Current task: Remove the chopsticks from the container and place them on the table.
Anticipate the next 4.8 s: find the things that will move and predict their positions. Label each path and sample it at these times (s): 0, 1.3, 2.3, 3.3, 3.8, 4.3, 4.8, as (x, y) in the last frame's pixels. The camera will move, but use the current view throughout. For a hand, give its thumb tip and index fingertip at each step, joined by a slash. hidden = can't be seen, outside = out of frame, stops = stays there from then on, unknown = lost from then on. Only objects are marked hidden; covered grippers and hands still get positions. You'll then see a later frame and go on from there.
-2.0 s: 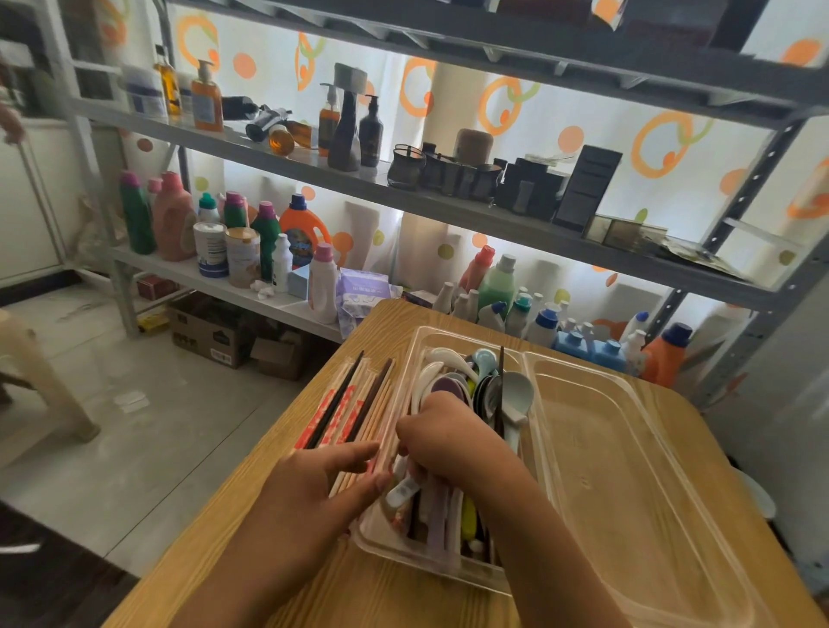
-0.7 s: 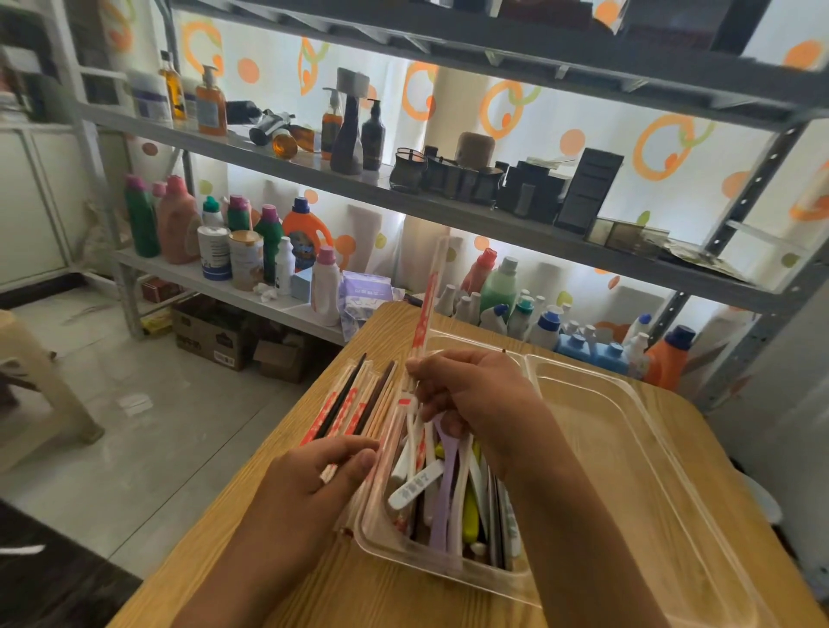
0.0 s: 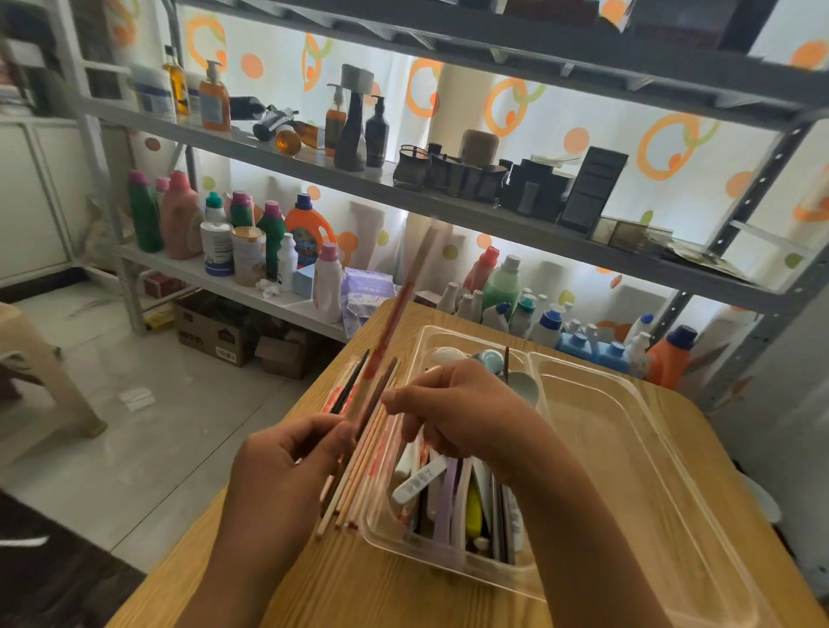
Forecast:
wooden chopstick with red pattern: (389, 331) (318, 412) hidden (333, 454) hidden hidden hidden
dark brown chopstick: hidden (507, 442) (503, 430) (536, 405) (371, 405) (313, 421) (334, 409)
left hand: (350, 429)/(358, 425) (304, 446)/(299, 444) (374, 431)/(381, 417) (513, 444)/(520, 412) (358, 425)/(358, 401) (307, 434)/(303, 441) (322, 412)/(320, 414)
right hand: (385, 394)/(389, 420) (509, 354)/(502, 372) (500, 352)/(513, 356) (569, 247)/(553, 261) (470, 351)/(465, 360) (405, 471)/(399, 456) (399, 468)/(403, 462)

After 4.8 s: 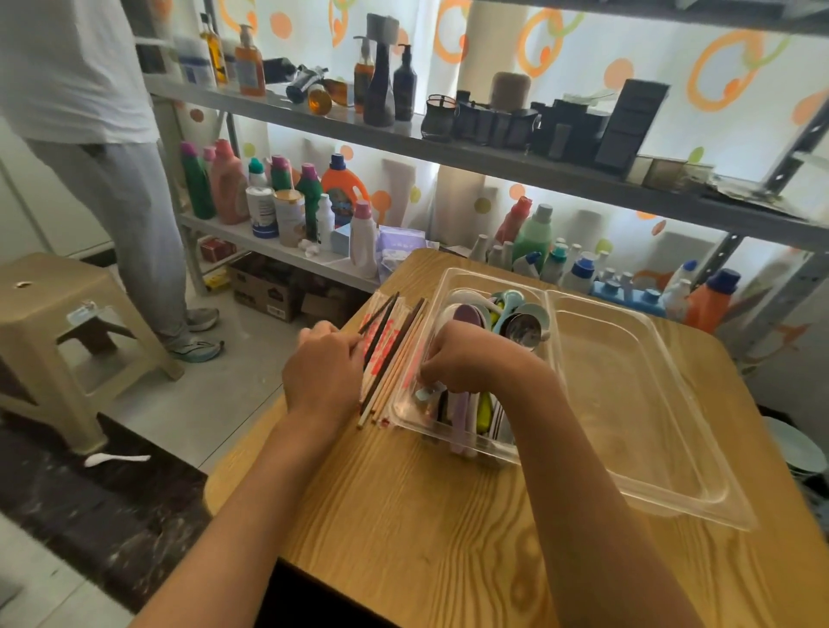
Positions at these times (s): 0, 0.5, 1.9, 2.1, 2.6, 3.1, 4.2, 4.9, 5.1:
wooden chopstick with red pattern: hidden hidden hidden hidden hidden (432, 393) (453, 289) (353, 334) (372, 339)
left hand: (357, 334)/(356, 338) (379, 327)/(377, 332) (412, 344)/(418, 339) (413, 346)/(418, 339) (409, 346)/(416, 339) (413, 347)/(420, 345) (430, 320)/(439, 304) (350, 349)/(353, 363) (361, 348)/(364, 355)
right hand: (420, 376)/(423, 370) (425, 378)/(429, 371) (428, 404)/(422, 394) (426, 398)/(422, 389) (424, 392)/(411, 363) (427, 373)/(414, 370) (551, 214)/(540, 205) (470, 281)/(462, 286) (458, 312)/(455, 322)

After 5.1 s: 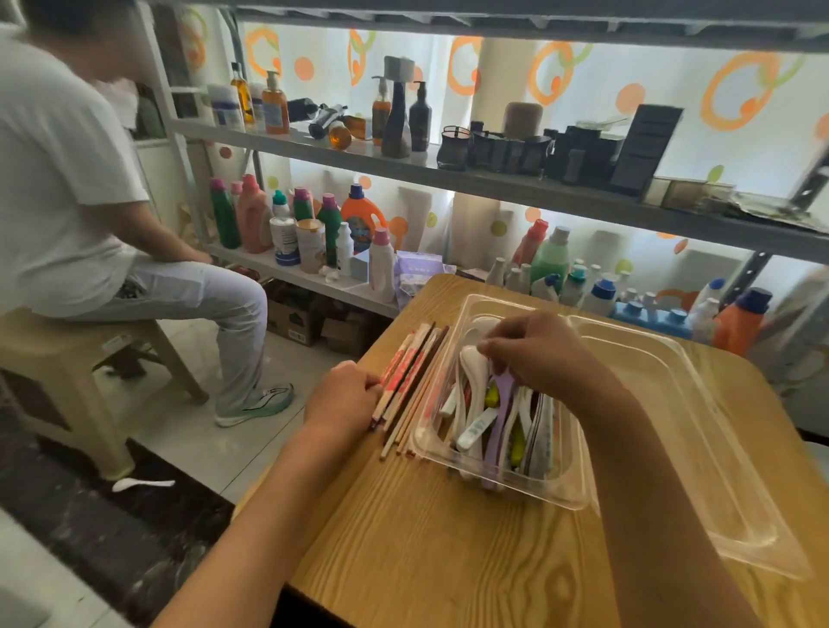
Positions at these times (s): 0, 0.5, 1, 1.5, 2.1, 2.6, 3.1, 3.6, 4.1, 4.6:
wooden chopstick with red pattern: hidden hidden hidden hidden hidden hidden hidden hidden (458, 404) (480, 323)
left hand: (382, 377)/(385, 384) (409, 382)/(397, 368) (423, 375)/(423, 379) (401, 370)/(404, 366) (439, 375)/(443, 384) (438, 376)/(443, 383) (442, 378)/(442, 391) (444, 381)/(442, 393) (444, 379)/(441, 397) (439, 337)/(446, 358)
right hand: (479, 342)/(475, 352) (439, 409)/(442, 410) (444, 407)/(441, 404) (439, 427)/(442, 416) (446, 423)/(445, 401) (446, 426)/(438, 413) (446, 431)/(439, 421) (450, 438)/(436, 432) (435, 333)/(429, 343) (518, 213)/(496, 241)

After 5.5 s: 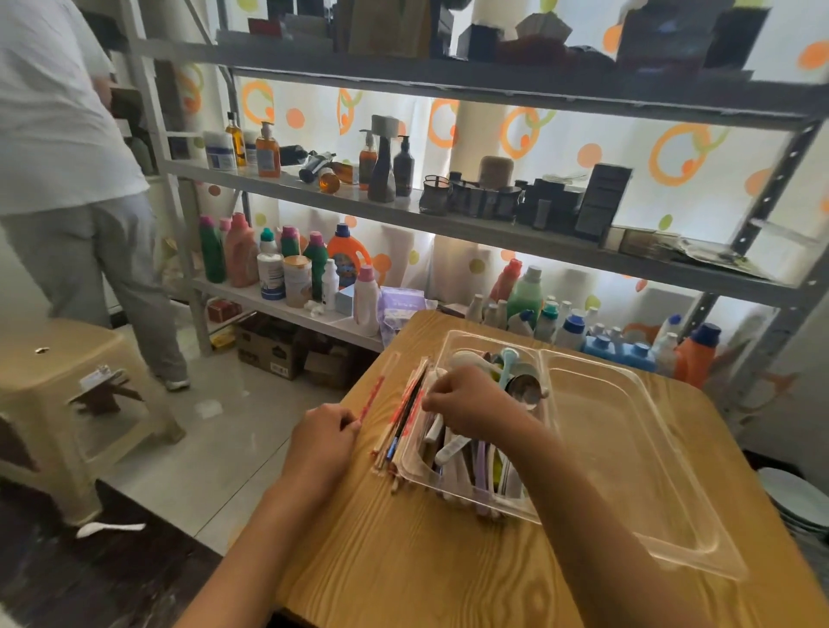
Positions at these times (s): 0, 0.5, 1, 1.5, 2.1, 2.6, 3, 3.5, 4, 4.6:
wooden chopstick with red pattern: (369, 403) (393, 397) (402, 398) stops
black chopstick: hidden hidden hidden hidden hidden (425, 439) (442, 378) (470, 353) (453, 363) (378, 401)
left hand: (360, 416)/(363, 421) (385, 400)/(383, 420) (422, 417)/(423, 432) (422, 418)/(421, 437) (421, 419)/(419, 433) (417, 422)/(418, 439) (425, 421)/(420, 431) (427, 406)/(425, 388) (435, 398)/(443, 381) (359, 421)/(358, 432)
right hand: (425, 398)/(425, 409) (426, 438)/(428, 438) (432, 452)/(432, 444) (436, 462)/(433, 462) (435, 462)/(421, 465) (418, 421)/(413, 413) (437, 330)/(432, 324) (504, 279)/(499, 277) (529, 284)/(520, 279) (461, 404)/(468, 411)

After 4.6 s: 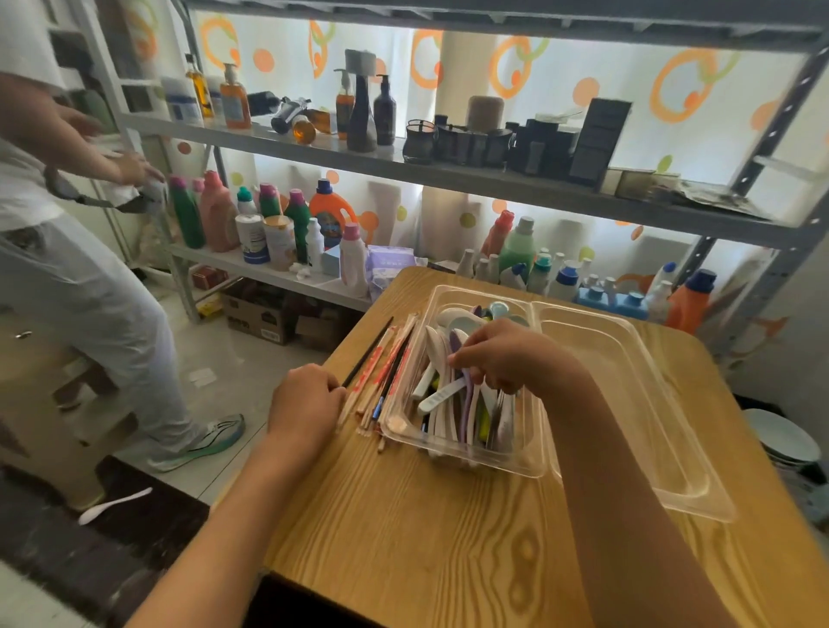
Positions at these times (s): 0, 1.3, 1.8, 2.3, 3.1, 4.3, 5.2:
black chopstick with blue tip: hidden hidden hidden hidden hidden (439, 286) (345, 370)
left hand: (343, 382)/(343, 393) (409, 372)/(412, 365) (405, 373)/(410, 365) (405, 375)/(413, 371) (407, 377)/(413, 371) (410, 356)/(400, 325) (329, 389)/(339, 400)
right hand: (447, 360)/(455, 367) (412, 381)/(410, 383) (416, 401)/(423, 399) (420, 416)/(421, 406) (428, 420)/(416, 420) (457, 217)/(453, 201) (434, 308)/(422, 322)

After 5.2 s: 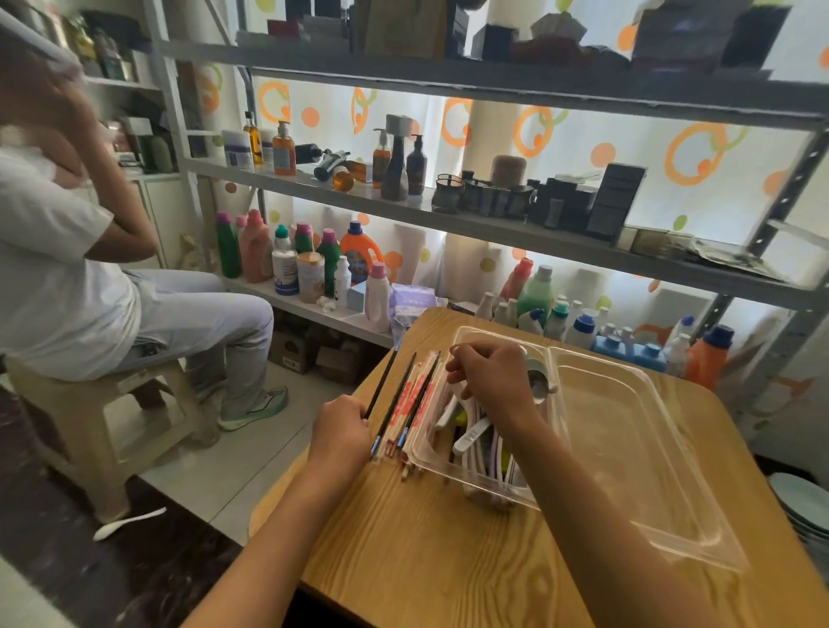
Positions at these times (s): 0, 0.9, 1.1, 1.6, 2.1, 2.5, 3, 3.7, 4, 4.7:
black chopstick with blue tip: (373, 400) (393, 394) (402, 378) (402, 378) (402, 378) (402, 378) (402, 378) (402, 378) hidden hidden
dark brown chopstick: hidden hidden hidden hidden hidden hidden hidden (470, 375) (487, 337) (461, 316)
left hand: (359, 417)/(367, 428) (380, 407)/(383, 425) (418, 396)/(417, 413) (433, 407)/(429, 417) (434, 407)/(431, 422) (431, 409)/(436, 418) (434, 410)/(433, 423) (430, 410)/(433, 430) (427, 366)/(435, 378) (420, 365)/(423, 361)
right hand: (460, 347)/(448, 360) (439, 398)/(439, 407) (438, 411)/(445, 424) (445, 441)/(443, 431) (441, 441)/(436, 436) (440, 447)/(430, 440) (458, 451)/(430, 413) (472, 356)/(478, 349) (508, 286)/(509, 284) (502, 264)/(491, 267)

